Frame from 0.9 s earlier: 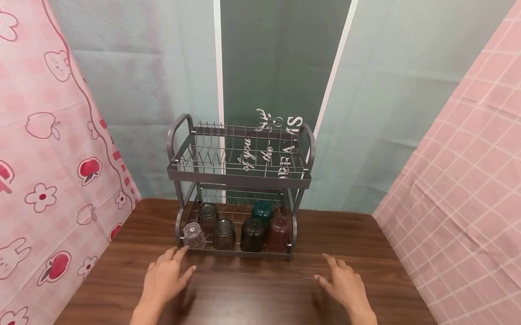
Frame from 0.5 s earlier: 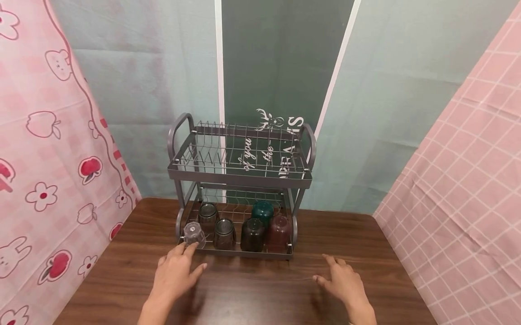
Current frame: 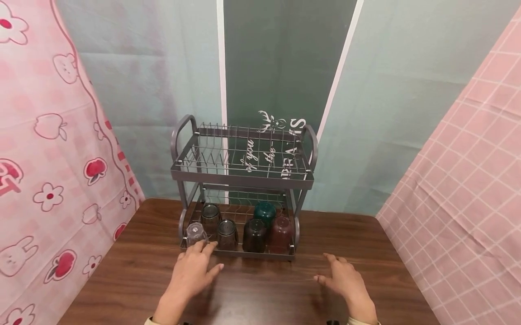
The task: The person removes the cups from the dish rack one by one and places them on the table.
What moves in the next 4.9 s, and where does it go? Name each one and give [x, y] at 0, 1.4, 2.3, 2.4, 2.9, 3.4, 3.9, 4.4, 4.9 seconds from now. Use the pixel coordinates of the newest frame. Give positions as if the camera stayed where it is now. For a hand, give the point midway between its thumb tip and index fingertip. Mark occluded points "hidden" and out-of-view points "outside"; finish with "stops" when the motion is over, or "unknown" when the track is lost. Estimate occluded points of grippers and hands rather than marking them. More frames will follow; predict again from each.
pink translucent cup: [281, 234] [281, 234] [281, 234] [281, 234] [281, 234] [286, 231] [289, 232] [296, 243] [304, 250]
left hand: [222, 256] [269, 239] [293, 225] [294, 225] [296, 232] [296, 231] [298, 231] [300, 239] [299, 243]
right hand: [326, 270] [314, 263] [310, 265] [309, 264] [307, 266] [309, 264] [307, 258] [309, 254] [323, 251]

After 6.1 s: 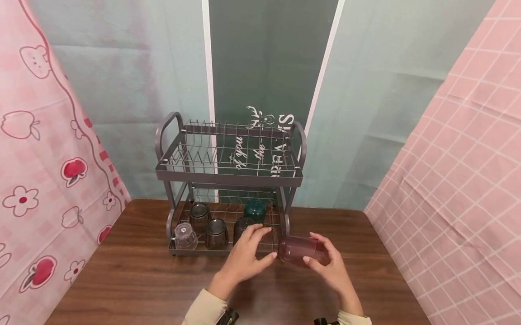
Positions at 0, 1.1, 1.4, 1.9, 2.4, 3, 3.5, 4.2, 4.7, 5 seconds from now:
pink translucent cup: [304, 252] [305, 241] [305, 239] stops
dark brown translucent cup: [242, 229] [242, 229] [242, 229] [242, 229] [242, 229] [248, 230] [247, 228] [250, 232] [254, 240] [255, 246]
left hand: [278, 244] [262, 232] [262, 229] [263, 228] [262, 231] [260, 230] [260, 225] [262, 227] [263, 233] [260, 236]
right hand: [314, 250] [312, 237] [310, 232] [307, 231] [304, 229] [304, 227] [305, 228] [308, 236] [308, 241] [305, 245]

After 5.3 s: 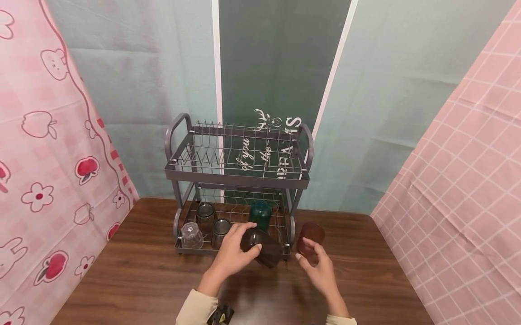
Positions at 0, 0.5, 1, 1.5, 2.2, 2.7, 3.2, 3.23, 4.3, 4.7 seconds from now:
dark brown translucent cup: [262, 247] [265, 248] [268, 251] [272, 252] [277, 254] [287, 260] [299, 266] [300, 266] [325, 255] [328, 251]
left hand: [263, 237] [260, 239] [261, 242] [263, 244] [268, 242] [269, 238] [266, 233] [266, 233] [268, 220] [269, 215]
right hand: [306, 251] [305, 250] [297, 252] [292, 255] [297, 257] [305, 258] [312, 261] [313, 261] [332, 249] [335, 245]

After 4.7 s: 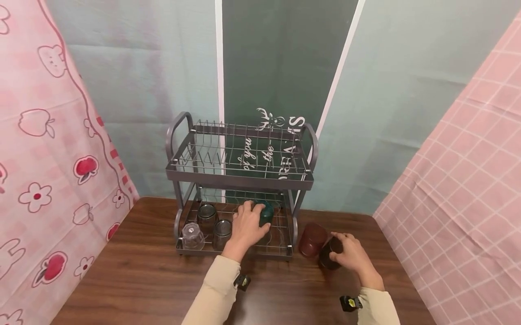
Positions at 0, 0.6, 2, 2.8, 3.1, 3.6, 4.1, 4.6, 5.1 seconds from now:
dark brown translucent cup: [331, 254] [331, 249] [333, 246] [337, 244] stops
teal translucent cup: [265, 216] [266, 214] [268, 212] [268, 223] [268, 227] [269, 230] [268, 235] [269, 240] [272, 246]
left hand: [272, 216] [276, 213] [274, 212] [278, 220] [278, 223] [278, 226] [276, 229] [271, 231] [269, 238]
right hand: [339, 247] [339, 241] [337, 235] [336, 242] [334, 247] [329, 254] [323, 259] [316, 259] [313, 258]

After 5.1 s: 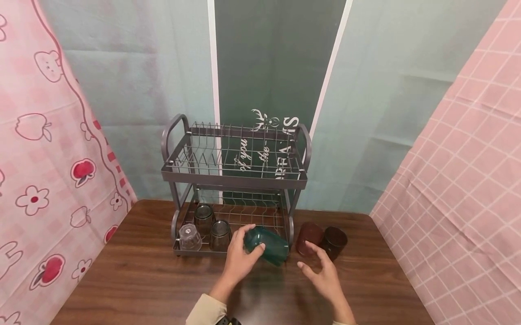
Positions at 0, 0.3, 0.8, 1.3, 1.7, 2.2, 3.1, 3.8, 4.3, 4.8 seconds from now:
teal translucent cup: [267, 245] [269, 246] [272, 251] [273, 251] [277, 253] [290, 262] [311, 264] [327, 263] [337, 262] [346, 259]
left hand: [264, 237] [264, 239] [263, 242] [263, 242] [265, 242] [261, 247] [240, 242] [231, 235] [232, 232] [233, 230]
right hand: [308, 256] [306, 255] [297, 253] [294, 255] [299, 255] [308, 259] [321, 259] [334, 252] [343, 252] [352, 251]

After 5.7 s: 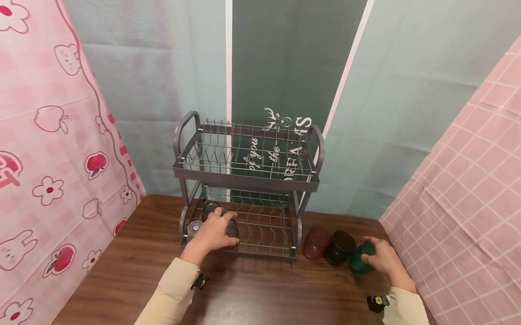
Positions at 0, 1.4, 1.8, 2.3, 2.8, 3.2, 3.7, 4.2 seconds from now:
smoky gray glass: [230, 231] [231, 231] [230, 229] [234, 231] [242, 235] [245, 234] [249, 236] [257, 240]
left hand: [241, 228] [238, 231] [237, 230] [239, 230] [247, 234] [249, 232] [251, 230] [253, 236]
right hand: [371, 250] [366, 245] [366, 245] [367, 255] [361, 259] [350, 258] [335, 254] [319, 254]

